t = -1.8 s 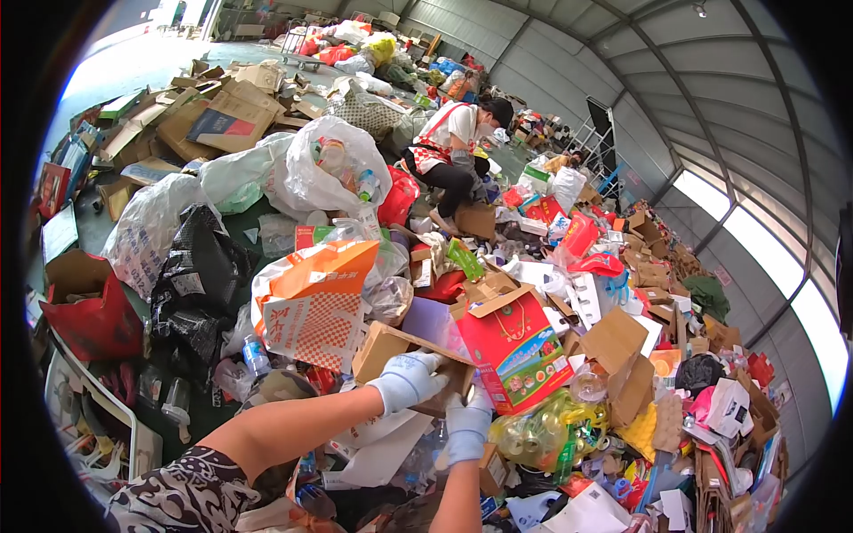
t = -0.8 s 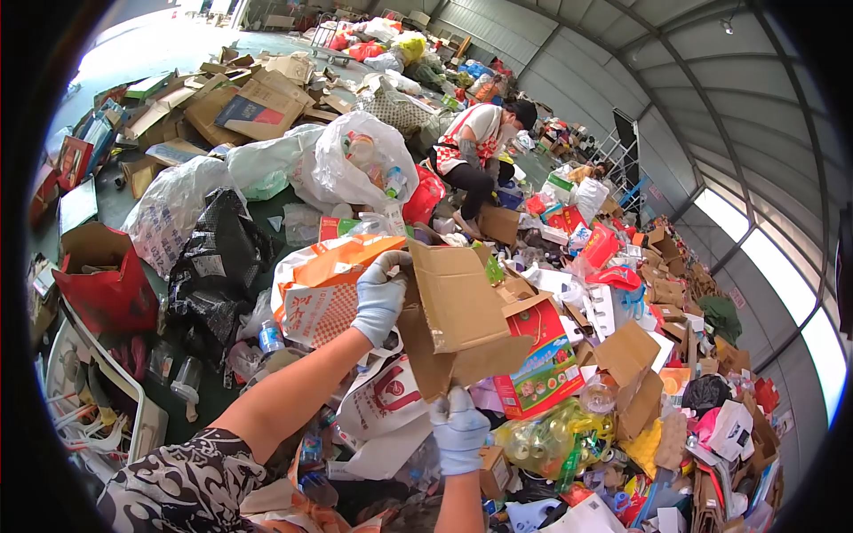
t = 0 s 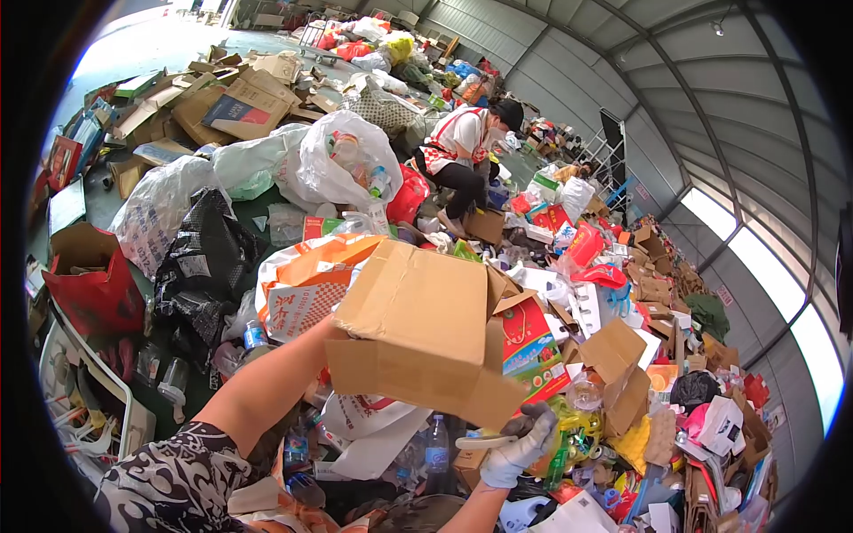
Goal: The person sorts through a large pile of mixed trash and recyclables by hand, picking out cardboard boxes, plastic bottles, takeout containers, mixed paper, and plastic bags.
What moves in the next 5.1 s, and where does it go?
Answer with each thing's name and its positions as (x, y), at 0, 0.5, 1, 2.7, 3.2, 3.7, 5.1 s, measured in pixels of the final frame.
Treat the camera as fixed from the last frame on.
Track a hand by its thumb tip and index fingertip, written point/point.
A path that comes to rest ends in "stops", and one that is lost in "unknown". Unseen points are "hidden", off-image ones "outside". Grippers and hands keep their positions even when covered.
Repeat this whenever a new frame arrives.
brown square cardboard box: (420, 326) (404, 343) (392, 335) (443, 368) hidden hidden hidden
right hand: (552, 416)/(536, 406) (432, 419)/(428, 383) (437, 438)/(417, 394) (495, 405)/(498, 400) unknown

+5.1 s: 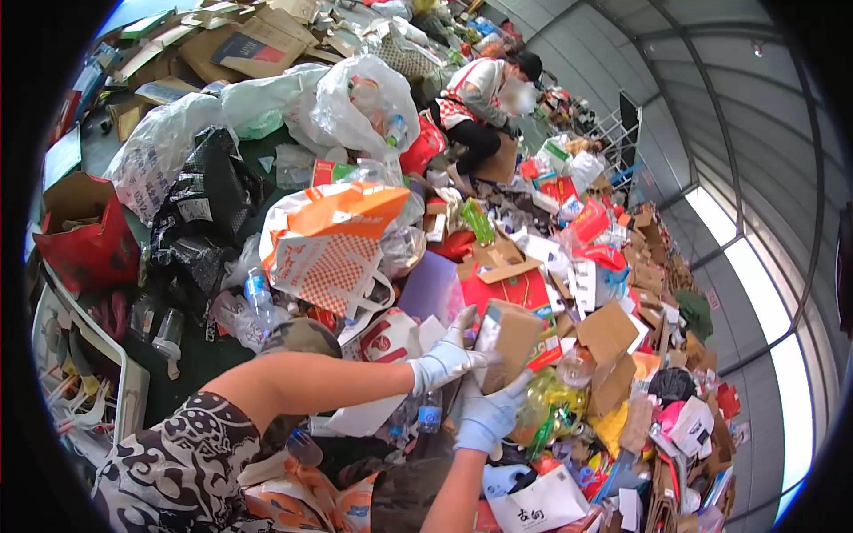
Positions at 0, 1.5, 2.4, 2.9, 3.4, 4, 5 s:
long cardboard box with a blue side: (504, 345) (386, 446) (376, 455) (376, 458) (374, 454) (367, 459) (337, 481)
utility knife with a pale handle: hidden hidden (441, 421) (404, 470) (366, 517) (381, 489) (448, 478)
left hand: (498, 358)/(469, 307) (428, 404)/(425, 373) (426, 412)/(412, 382) (426, 413)/(411, 384) (422, 406)/(411, 385) (418, 419)/(410, 394) (392, 458)/(420, 425)
right hand: (470, 373)/(534, 373) (434, 455)/(426, 446) (441, 418)/(445, 412) (423, 437)/(425, 437) (363, 516)/(364, 521) (382, 487)/(387, 494) (348, 481)/(348, 477)

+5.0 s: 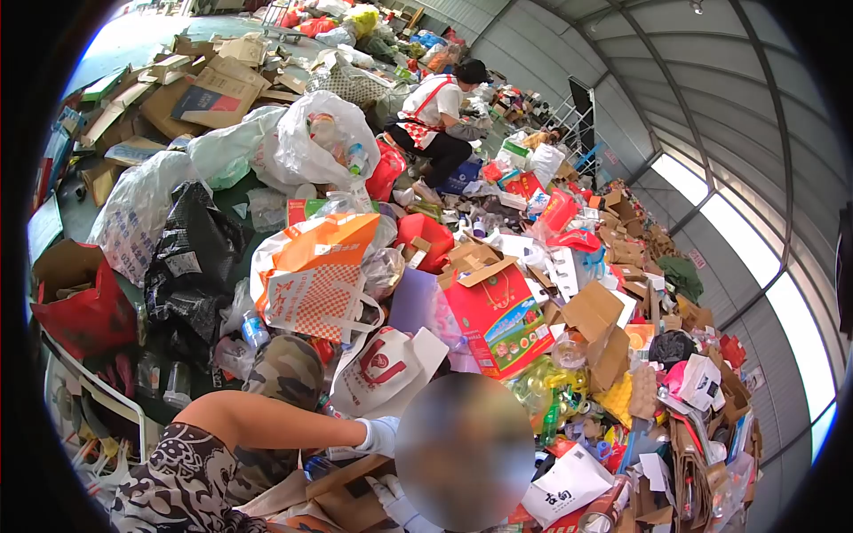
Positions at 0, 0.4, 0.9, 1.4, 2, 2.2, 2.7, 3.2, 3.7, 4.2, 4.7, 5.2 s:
long cardboard box with a blue side: (363, 490) (389, 477) (364, 498) (418, 470) (422, 404) (418, 380) (417, 380) (425, 382) (431, 380) (438, 380) (444, 397) (458, 414)
utility knife with a pale handle: (464, 468) (488, 457) hidden hidden hidden hidden hidden hidden hidden hidden hidden hidden
left hand: (408, 459)/(429, 424) (410, 438)/(438, 410) (394, 457)/(412, 460) (422, 489)/(413, 471) (422, 364)/(412, 369) (402, 334)/(398, 342) (398, 334)/(396, 343) (406, 341)/(409, 352) (408, 341)/(404, 356) (440, 348)/(427, 358) (464, 371)/(451, 387) (490, 436)/(479, 444)
right hand: (372, 487)/(372, 484) (488, 454)/(483, 454) (455, 456)/(455, 452) (466, 457)/(464, 467) (481, 438)/(474, 438) (465, 448)/(463, 443) (447, 454)/(444, 455) (448, 446)/(446, 453) (430, 453)/(436, 448) (435, 453)/(457, 442) (488, 450)/(489, 437) (469, 444)/(483, 424)

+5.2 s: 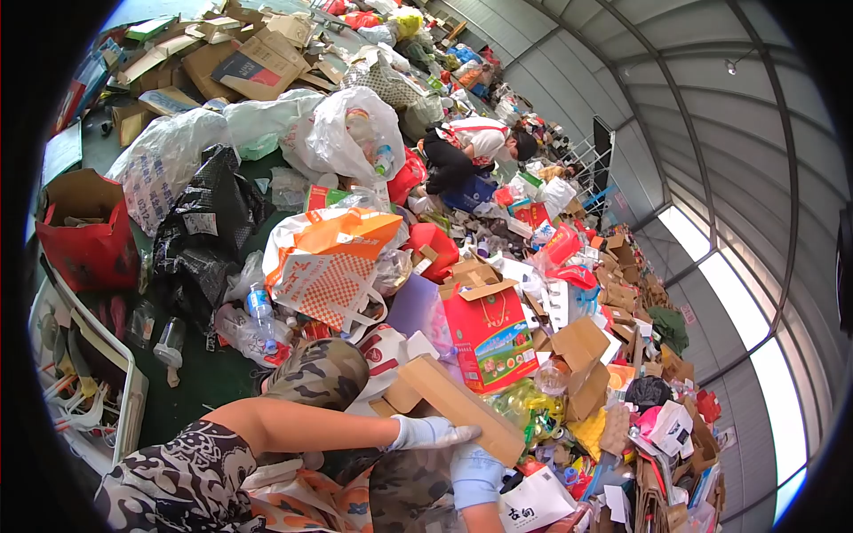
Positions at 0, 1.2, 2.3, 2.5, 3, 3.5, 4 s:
long cardboard box with a blue side: (453, 410) (472, 426) (473, 445) (469, 446) (465, 448) (473, 457) (463, 473)
left hand: (485, 430)/(468, 441) (433, 372)/(443, 355) (459, 416)/(476, 413) (484, 447)/(491, 452) (467, 447)/(480, 463) (477, 453)/(481, 467) (452, 493)/(454, 504)
right hand: (456, 441)/(472, 425) (487, 508)/(513, 479) (468, 513)/(495, 482) (499, 510)/(493, 486) (505, 487)/(513, 465) (505, 482)/(510, 464) (507, 490)/(508, 474)

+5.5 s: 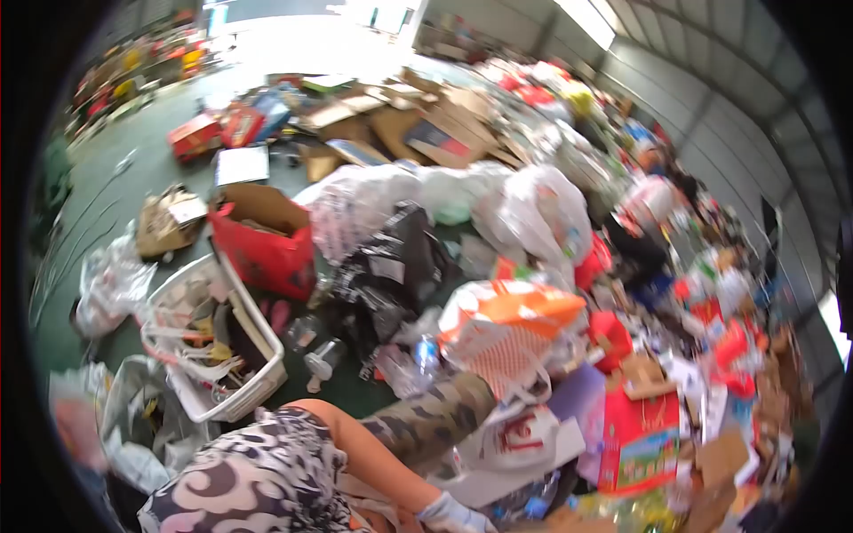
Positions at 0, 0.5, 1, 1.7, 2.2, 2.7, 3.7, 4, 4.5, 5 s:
small crumpled printed cardboard box: hidden hidden outside outside outside (595, 498) (561, 452) (568, 447) (566, 452) (558, 455)
utility knife with a pale handle: hidden hidden hidden hidden hidden hidden outside (533, 528) outside (578, 470)

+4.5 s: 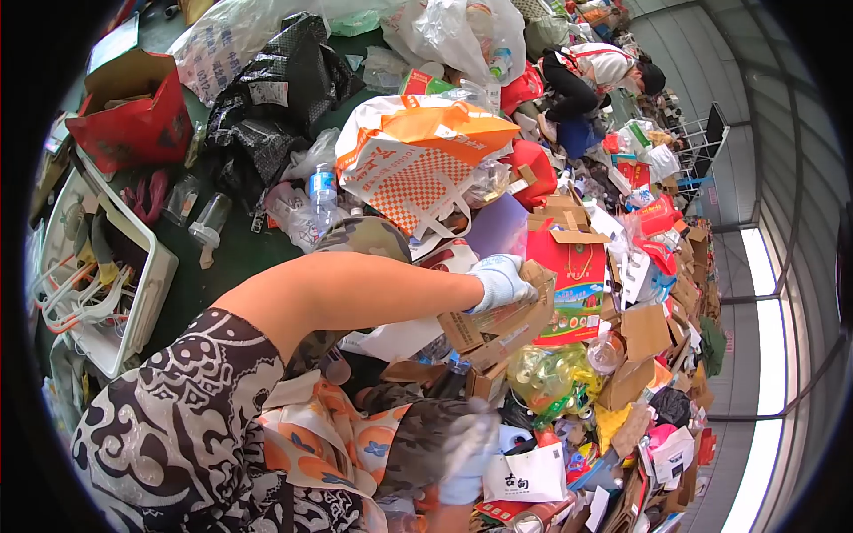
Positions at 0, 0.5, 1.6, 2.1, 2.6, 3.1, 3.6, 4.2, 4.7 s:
small crumpled printed cardboard box: (500, 320) (489, 319) (489, 316) (470, 329) (473, 347) (470, 346) (478, 338) (475, 349) (461, 329)
utility knife with a pale handle: (462, 450) (513, 340) (509, 341) (506, 337) (521, 338) (527, 351) (519, 345) (532, 361) (498, 372)
left hand: (536, 296)/(524, 282) (526, 305)/(513, 287) (516, 284)/(508, 276) (509, 306)/(501, 292) (507, 327)/(500, 312) (509, 343)/(512, 330) (514, 339)/(536, 325) (530, 341)/(539, 333) (489, 331)/(501, 328)
right hand: (479, 414)/(467, 407) (519, 327)/(519, 329) (517, 338)/(514, 348) (506, 335)/(507, 342) (521, 335)/(524, 341) (530, 344)/(531, 343) (520, 345)/(527, 348) (527, 347)/(534, 352) (493, 376)/(498, 372)

